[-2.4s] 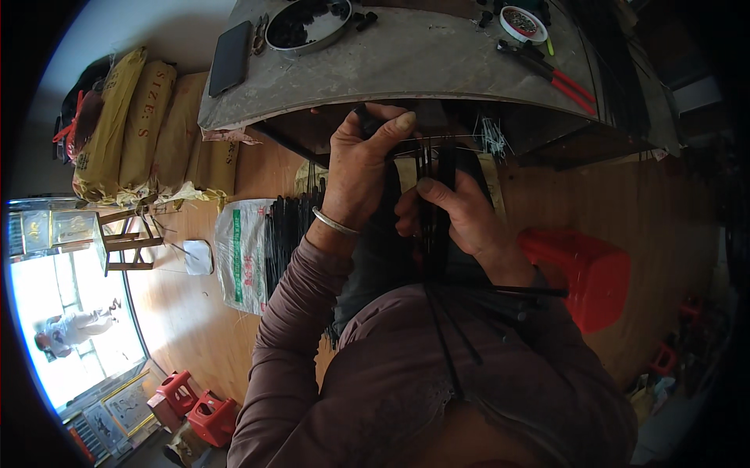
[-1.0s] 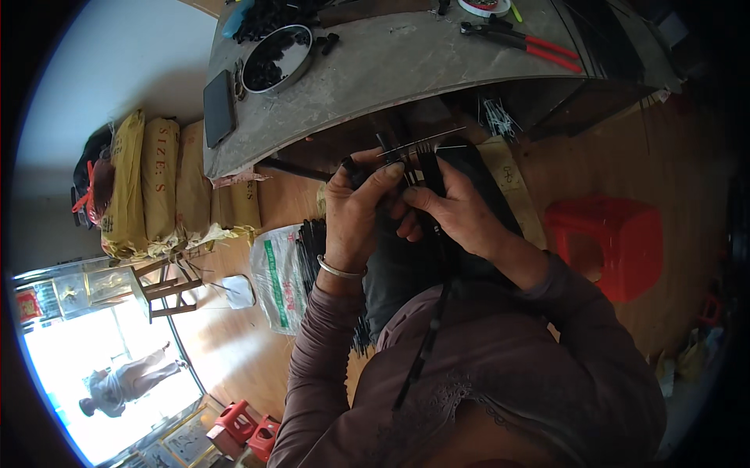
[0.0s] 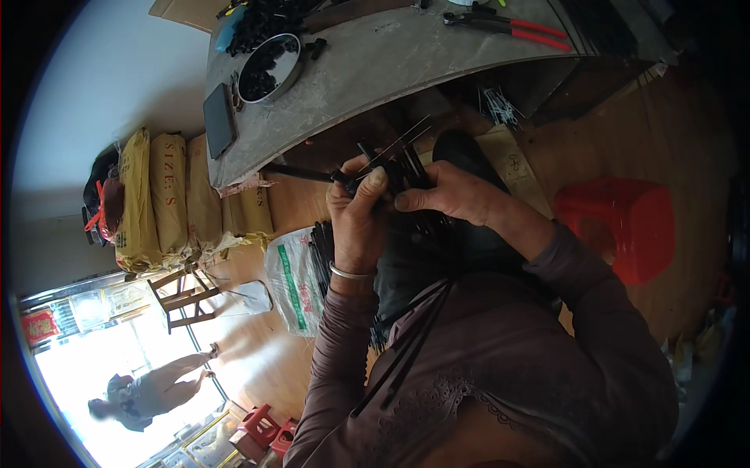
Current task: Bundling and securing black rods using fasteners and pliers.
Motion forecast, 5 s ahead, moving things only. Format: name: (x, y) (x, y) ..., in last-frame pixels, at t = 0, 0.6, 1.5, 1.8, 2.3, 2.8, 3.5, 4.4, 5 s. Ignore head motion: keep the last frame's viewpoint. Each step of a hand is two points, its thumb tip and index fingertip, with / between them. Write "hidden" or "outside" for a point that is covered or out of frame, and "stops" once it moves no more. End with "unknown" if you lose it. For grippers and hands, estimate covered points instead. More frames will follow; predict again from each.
left hand: (375, 172)/(374, 155) (381, 181)/(375, 170) (354, 127)/(366, 105) (364, 123)/(376, 105) (353, 121)/(366, 104) (355, 121)/(370, 102) (353, 112)/(366, 103) (355, 120)/(364, 121) (337, 121)/(359, 112)
right hand: (395, 201)/(387, 197) (389, 200)/(385, 166) (390, 192)/(386, 173) (391, 188)/(390, 172) (388, 186)/(388, 176) (391, 186)/(389, 173) (395, 184)/(394, 174) (393, 183)/(391, 175) (391, 185)/(387, 179)

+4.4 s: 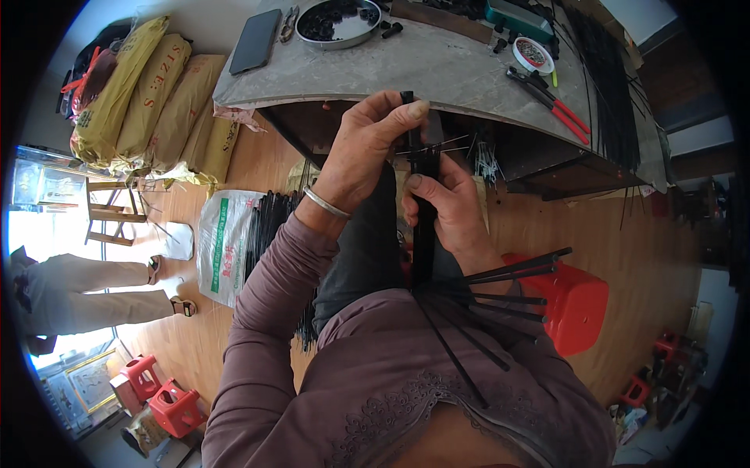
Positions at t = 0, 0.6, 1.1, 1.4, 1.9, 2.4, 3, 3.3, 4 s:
bundle of black rods with plastic hub and wire: (425, 197) (422, 193) (422, 184) (426, 191) (421, 198) (425, 195) (423, 161) (411, 163) (409, 182)
left hand: (416, 106)/(418, 112) (398, 98)/(412, 102) (415, 165)/(411, 141) (413, 168)/(413, 143) (413, 174)/(419, 148) (408, 173)/(416, 140) (438, 139)/(423, 108) (422, 140)/(412, 113) (420, 149)/(406, 123)
right hand: (413, 177)/(411, 170) (413, 177)/(407, 171) (412, 187)/(410, 174) (408, 194)/(406, 187) (414, 197)/(392, 193) (419, 184)/(406, 171) (422, 152)/(422, 133) (416, 155)/(431, 128) (415, 160)/(414, 170)

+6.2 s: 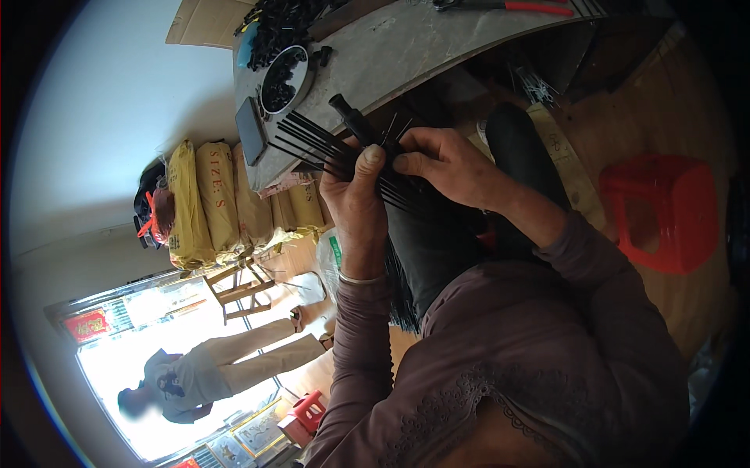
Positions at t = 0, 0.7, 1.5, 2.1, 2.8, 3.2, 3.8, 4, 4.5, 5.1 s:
left hand: (376, 151)/(366, 135) (361, 159)/(357, 146) (365, 160)/(365, 146) (358, 160)/(361, 139) (354, 160)/(371, 137) (353, 155)/(376, 140) (356, 159)/(386, 139) (360, 161)/(394, 140) (357, 147)/(380, 134) (363, 149)/(385, 135)
right hand: (394, 166)/(398, 166) (390, 169)/(393, 174) (389, 171)/(395, 179) (393, 174)/(409, 174) (392, 179)/(407, 166) (389, 178)/(402, 162) (394, 187)/(378, 148) (396, 185)/(389, 162) (399, 151)/(399, 127) (405, 146)/(407, 152)

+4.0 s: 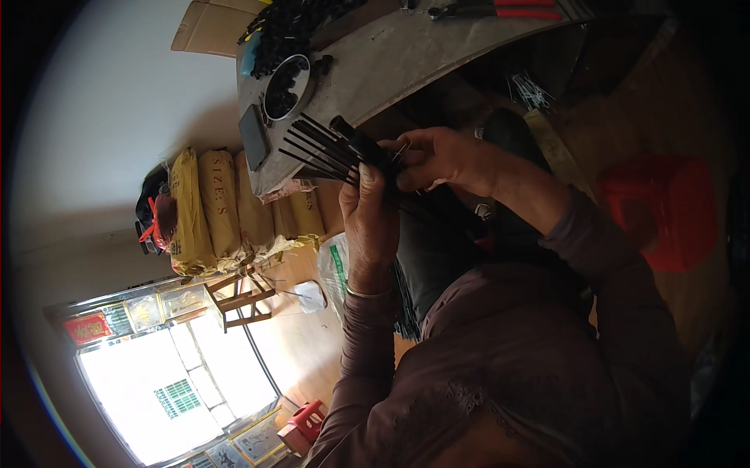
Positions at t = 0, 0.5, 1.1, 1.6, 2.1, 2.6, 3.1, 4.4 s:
bundle of black rods with plastic hub and wire: (393, 185) (391, 175) (395, 176) (398, 174) (384, 174) (390, 175) (391, 170) (385, 193)
red-handled pliers: (491, 8) (491, 8) (491, 8) (490, 13) (487, 110) (470, 146) (468, 149) (488, 184)
left hand: (362, 162)/(394, 144) (359, 150)/(381, 138) (365, 152)/(385, 139) (370, 153)/(401, 142) (360, 150)/(390, 147) (369, 156)/(399, 137) (367, 154)/(400, 142) (351, 191)/(408, 171)
right hand: (396, 186)/(390, 165) (399, 155)/(399, 132) (405, 149)/(407, 155) (501, 23)/(510, 14) (507, 121)/(513, 104) (511, 152)/(498, 136) (503, 163)/(495, 144) (528, 225)/(526, 204)

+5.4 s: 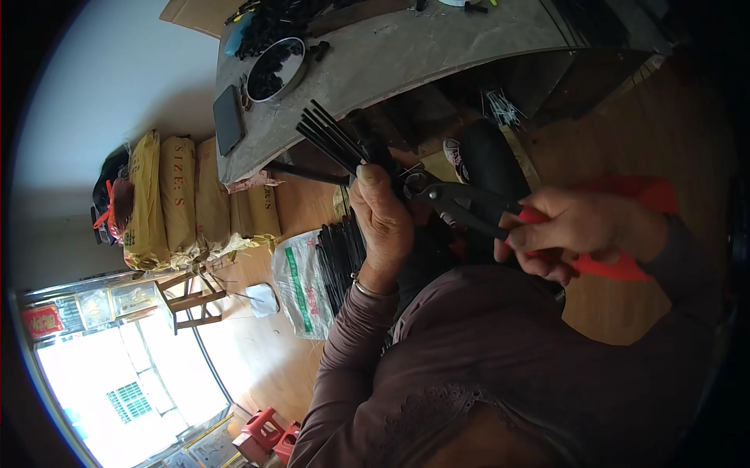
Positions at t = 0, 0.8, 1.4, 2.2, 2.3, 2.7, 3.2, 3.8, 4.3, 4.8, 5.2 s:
bundle of black rods with plastic hub and wire: (382, 178) (383, 169) (372, 166) (379, 161) (383, 160) (375, 167) (381, 160) (369, 162) (370, 165) stops
red-handled pliers: (492, 214) (492, 174) (474, 141) (463, 183) (462, 192) (470, 152) (474, 169) (467, 157) (470, 177) (465, 178) (476, 174)
left hand: (355, 164)/(413, 162) (350, 145)/(406, 149) (346, 145)/(388, 147) (369, 132)/(389, 150) (367, 129)/(389, 148) (358, 135)/(388, 152) (364, 131)/(391, 147) (336, 137)/(388, 143) (341, 149)/(393, 149) (342, 154)/(392, 153) (347, 154)/(398, 154)
right hand: (506, 237)/(507, 261) (516, 208)/(536, 201) (517, 144)/(526, 127) (489, 207)/(500, 185) (478, 226)/(491, 201) (509, 164)/(510, 145) (502, 184)/(509, 170) (492, 182)/(481, 156) (503, 216)/(488, 190) (506, 199)/(495, 197) (520, 214)/(506, 197)

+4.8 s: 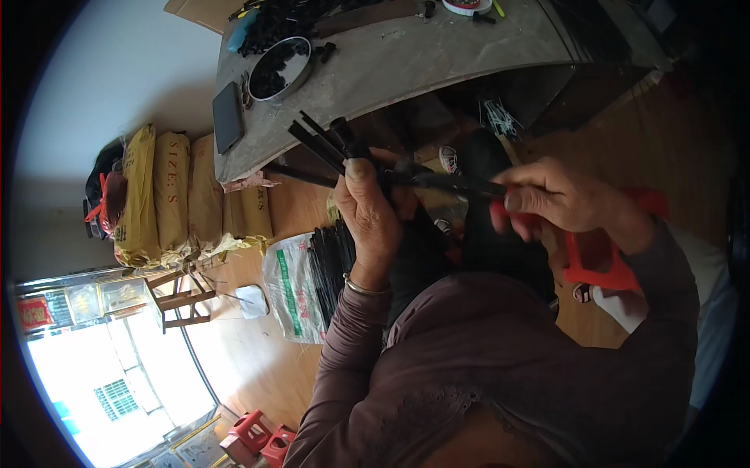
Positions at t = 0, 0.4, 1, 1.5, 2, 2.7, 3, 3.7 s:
bundle of black rods with plastic hub and wire: (373, 178) (378, 177) (394, 179) (390, 175) (393, 167) (381, 162) (379, 151) (384, 138)
red-handled pliers: (469, 187) (479, 184) (486, 213) (480, 212) (475, 207) (460, 205) (474, 123) outside
left hand: (350, 159)/(397, 160) (355, 159)/(404, 162) (369, 157)/(413, 160) (369, 152)/(419, 164) (370, 140)/(426, 162) (355, 135)/(408, 152) (352, 129)/(401, 141) (363, 114)/(402, 129)
right hand: (509, 209)/(497, 207) (520, 224)/(506, 207) (508, 254)/(497, 240) (499, 242)/(480, 243) (481, 235)/(476, 257) (461, 226)/(473, 264) (482, 140)/(482, 127) outside

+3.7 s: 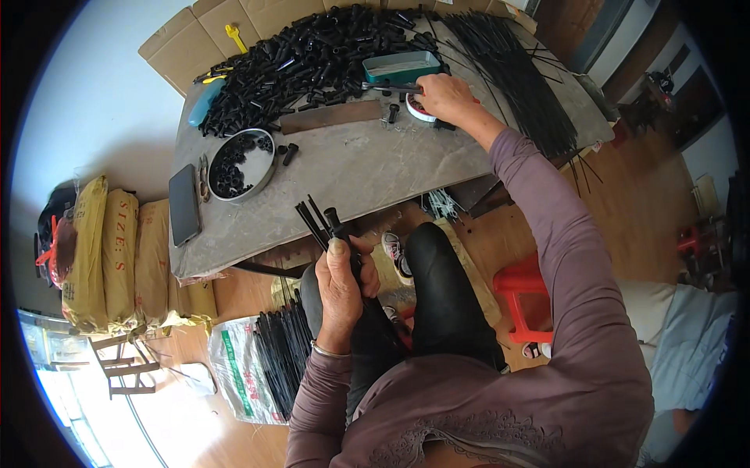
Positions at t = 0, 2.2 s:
bundle of black rods with plastic hub and wire: (349, 260) (358, 306)
red-handled pliers: (408, 89) (365, 223)
left hand: (331, 239)/(365, 248) (342, 296)/(368, 283)
right hand: (418, 97)/(424, 91) (361, 250)/(363, 248)

